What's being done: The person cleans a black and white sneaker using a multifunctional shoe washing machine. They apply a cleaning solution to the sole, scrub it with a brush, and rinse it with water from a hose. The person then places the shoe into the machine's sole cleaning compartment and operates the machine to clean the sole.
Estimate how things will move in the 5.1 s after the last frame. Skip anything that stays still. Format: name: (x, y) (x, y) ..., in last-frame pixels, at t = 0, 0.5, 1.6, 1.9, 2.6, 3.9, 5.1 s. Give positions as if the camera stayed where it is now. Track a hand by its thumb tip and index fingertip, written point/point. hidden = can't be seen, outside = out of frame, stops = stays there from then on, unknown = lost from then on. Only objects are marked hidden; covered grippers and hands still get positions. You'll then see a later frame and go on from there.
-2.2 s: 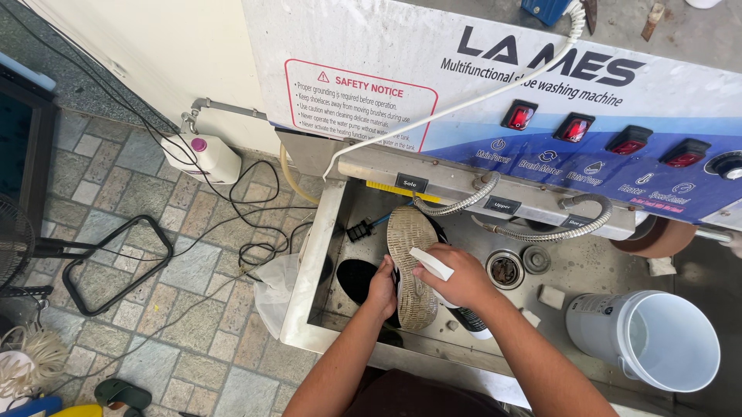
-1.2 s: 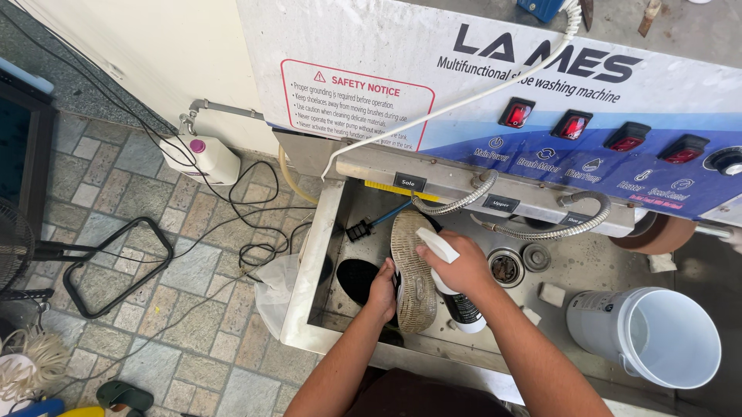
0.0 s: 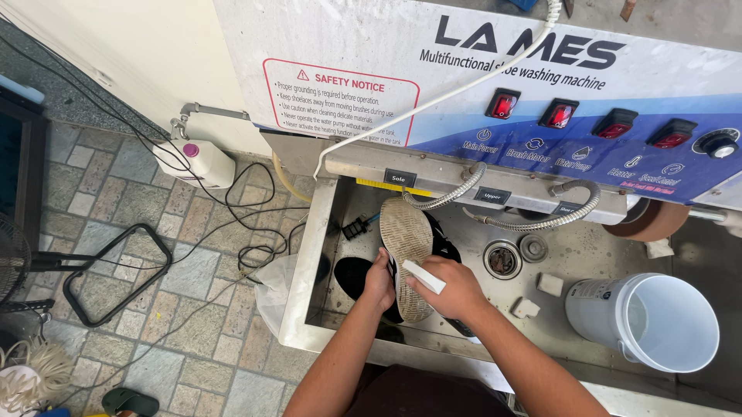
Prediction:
black and white sneaker with beige sole: (407, 257) (389, 239) (386, 237) (383, 234) (394, 250) (390, 256) (410, 269)
spray bottle with white trigger and black label: (450, 307) (450, 319) (468, 310) (460, 314) (455, 292) (529, 295) (596, 250)
left hand: (380, 247)/(396, 242) (364, 237)/(383, 229) (361, 236)/(383, 228) (358, 235)/(379, 226) (367, 242)/(386, 235) (368, 245)/(388, 244) (377, 266)/(402, 253)
right hand: (408, 282)/(415, 280) (421, 312)/(425, 306) (435, 298)/(443, 294) (430, 307)/(438, 301) (411, 271)/(423, 266) (534, 280)/(548, 271) (607, 248)/(644, 239)

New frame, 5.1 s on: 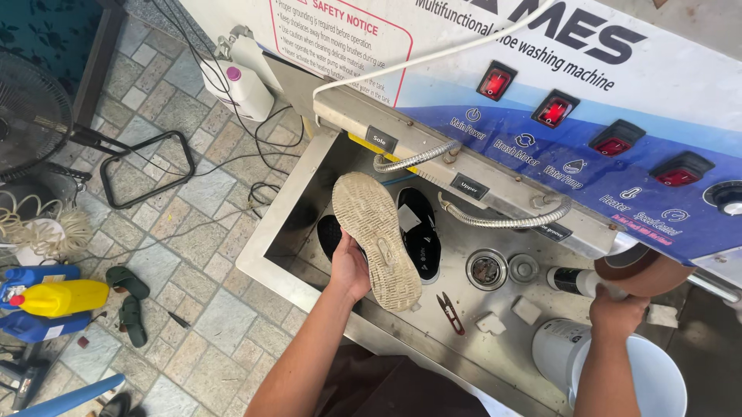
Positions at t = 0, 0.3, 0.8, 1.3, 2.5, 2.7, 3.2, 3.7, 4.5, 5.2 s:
black and white sneaker with beige sole: (377, 240) (385, 240) (377, 225) (377, 215) (373, 209) (373, 209) (372, 209) (371, 214) (370, 223) (381, 236)
left hand: (343, 226)/(375, 223) (353, 223)/(387, 221) (352, 197)/(385, 205) (362, 177)/(374, 186) (374, 151)/(391, 158) (373, 150)/(390, 157) (372, 146)/(389, 154) (375, 156)/(387, 161) (376, 158)/(397, 176) (378, 165)/(397, 183)
right hand: (598, 284)/(642, 286) (509, 315)/(511, 299) (413, 260)/(390, 252) (395, 231)/(380, 213) (387, 218)/(378, 208) (388, 218)/(378, 209) (387, 222)/(377, 211) (384, 224)/(374, 212) (384, 238)/(369, 228) (400, 260)/(386, 249)

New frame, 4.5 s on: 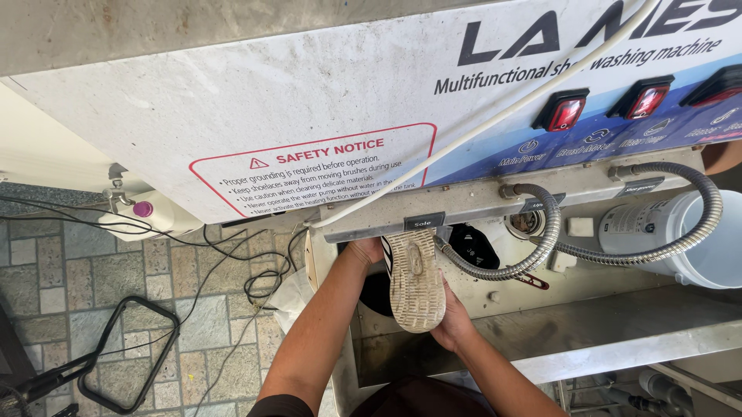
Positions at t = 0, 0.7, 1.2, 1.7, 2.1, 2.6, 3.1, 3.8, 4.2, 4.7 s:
black and white sneaker with beige sole: (414, 266) (433, 270) (435, 274) (396, 248) (403, 244) (405, 242) (404, 244) (404, 246) (413, 251) (447, 281)
left hand: (371, 200)/(400, 200) (383, 209)/(410, 211) (383, 223)/(408, 219) (369, 211)/(388, 211) (379, 215)/(394, 215) (379, 213)/(394, 213) (381, 216)/(392, 215) (382, 215)/(392, 213) (370, 207)/(385, 202) (385, 269)/(405, 241)
right hand: (443, 273)/(415, 271) (465, 277)/(439, 274) (472, 282)/(446, 279) (421, 235)/(407, 229) (418, 230)/(412, 228) (419, 226)/(411, 227) (416, 227)/(412, 226) (421, 229)/(414, 224) (445, 248)/(428, 242) (495, 278)/(469, 278)

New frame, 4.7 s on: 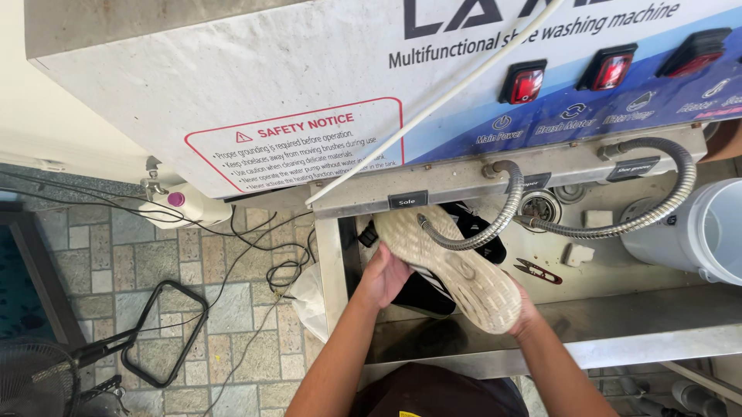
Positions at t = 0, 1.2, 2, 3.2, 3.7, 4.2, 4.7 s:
black and white sneaker with beige sole: (448, 266) (430, 235) (426, 224) (425, 223) (428, 231) (434, 236) (436, 228)
left hand: (384, 248)/(407, 225) (377, 245)/(387, 233) (347, 210)/(371, 200) (345, 209)/(368, 197) (360, 231)/(378, 217) (370, 236)/(391, 225) (350, 206)/(378, 192)
right hand: (498, 268)/(473, 268) (474, 262)/(487, 227) (487, 186)/(458, 178) (492, 185)/(461, 179) (497, 218)/(479, 205) (477, 258)/(461, 241) (456, 222)/(455, 213)

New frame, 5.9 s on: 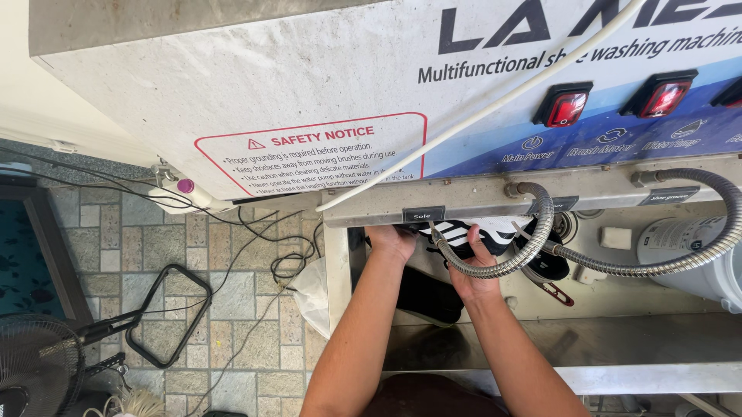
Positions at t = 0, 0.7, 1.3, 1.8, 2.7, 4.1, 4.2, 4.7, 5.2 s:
black and white sneaker with beige sole: (454, 236) (458, 236) (451, 234) (449, 235) (432, 254) (390, 239) stops
left hand: (366, 198)/(394, 188) (367, 194)/(398, 183) (355, 196)/(394, 184) (355, 197)/(389, 182) (363, 264)/(369, 233) (328, 213)/(342, 211) (327, 214)/(342, 212) (328, 213)/(339, 212) (321, 217)/(335, 216)
right hand: (476, 227)/(469, 222) (478, 227)/(471, 219) (468, 227)/(474, 216) (467, 232)/(470, 216) (460, 277)/(446, 258) (434, 225)/(449, 206) (433, 221)/(448, 207) (436, 220)/(453, 223) (428, 221)/(439, 225)

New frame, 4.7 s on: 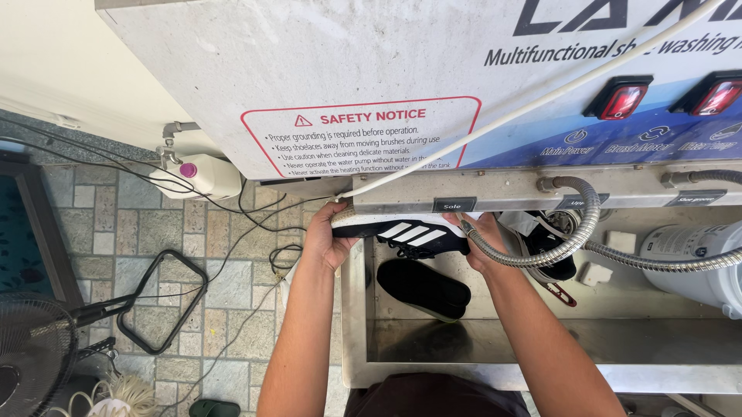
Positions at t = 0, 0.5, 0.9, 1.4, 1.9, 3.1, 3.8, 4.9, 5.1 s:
black and white sneaker with beige sole: (402, 229) (399, 233) (394, 232) (392, 234) (388, 236) (392, 246) (402, 239) (390, 234) (391, 235)
left hand: (341, 203)/(351, 202) (334, 207)/(347, 206) (331, 210)/(344, 209) (327, 216)/(339, 217) (322, 225)/(336, 214) (361, 261)/(335, 235) (375, 240)/(348, 210) (381, 240)/(329, 207) (394, 245)/(333, 213)
right hand: (448, 213)/(462, 217) (441, 213)/(448, 219) (435, 216)/(452, 194) (430, 220)/(443, 191) (424, 225)/(434, 200) (425, 234)/(441, 204) (448, 223)/(457, 207) (437, 215)/(422, 212) (444, 205)/(425, 206)

